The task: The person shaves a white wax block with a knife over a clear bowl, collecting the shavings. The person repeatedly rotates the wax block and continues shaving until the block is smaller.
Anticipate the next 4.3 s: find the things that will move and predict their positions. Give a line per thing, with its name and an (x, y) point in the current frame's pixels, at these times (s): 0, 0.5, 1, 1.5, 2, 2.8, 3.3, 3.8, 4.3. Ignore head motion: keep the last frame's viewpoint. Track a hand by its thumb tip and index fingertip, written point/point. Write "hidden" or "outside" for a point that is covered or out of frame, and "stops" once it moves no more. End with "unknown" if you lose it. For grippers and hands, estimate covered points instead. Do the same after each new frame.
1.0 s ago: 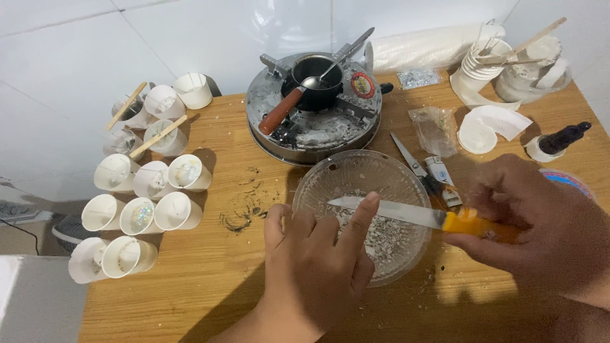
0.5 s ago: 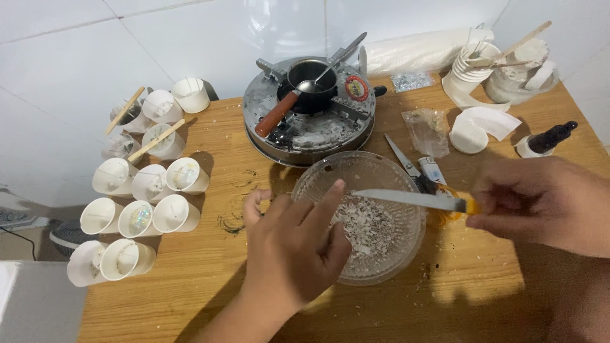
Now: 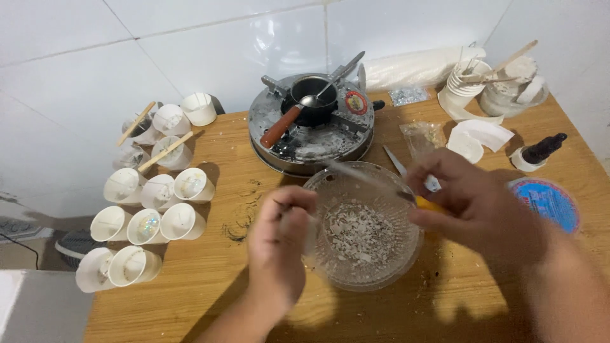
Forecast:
knife with orange handle: (397, 191) (368, 194) (375, 195) (363, 224) (361, 221) (355, 213) (359, 220) (355, 218) (354, 213)
white wax block: (310, 233) (313, 196) (324, 199) (341, 204) (343, 203) (340, 208) (341, 202) (338, 203) (337, 209)
left hand: (300, 212)/(311, 201) (302, 206)/(309, 172) (331, 213)/(300, 178) (344, 224)/(325, 199) (350, 221)/(343, 219) (352, 222)/(334, 213) (345, 212)/(339, 202) (341, 216)/(336, 205) (348, 224)/(330, 214)
right hand: (411, 215)/(429, 229) (379, 215)/(383, 162) (389, 215)/(368, 170) (374, 238)/(353, 184) (371, 234)/(345, 187) (369, 228)/(343, 186) (370, 231)/(343, 182) (368, 235)/(342, 188) (367, 231)/(342, 187)

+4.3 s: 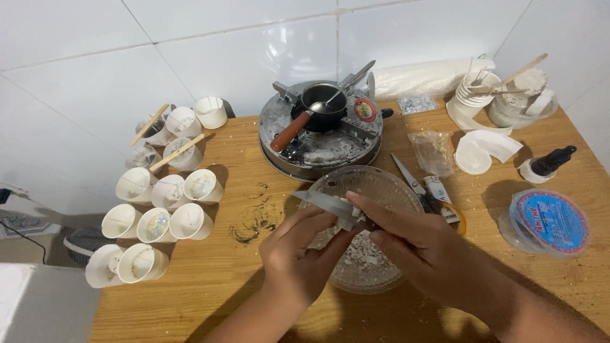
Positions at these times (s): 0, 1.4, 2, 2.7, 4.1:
knife with orange handle: (363, 219) (363, 221) (365, 217) (374, 197) (372, 181)
white wax block: (347, 214) (346, 212) (347, 213) (338, 203) (313, 192)
left hand: (357, 230)/(339, 219) (351, 224)/(338, 214) (354, 223)/(339, 214) (349, 218)/(328, 194) (328, 211)/(298, 180)
right hand: (375, 237)/(352, 193) (374, 237)/(350, 189) (374, 234)/(352, 190) (385, 219)/(374, 168) (413, 211)/(358, 198)

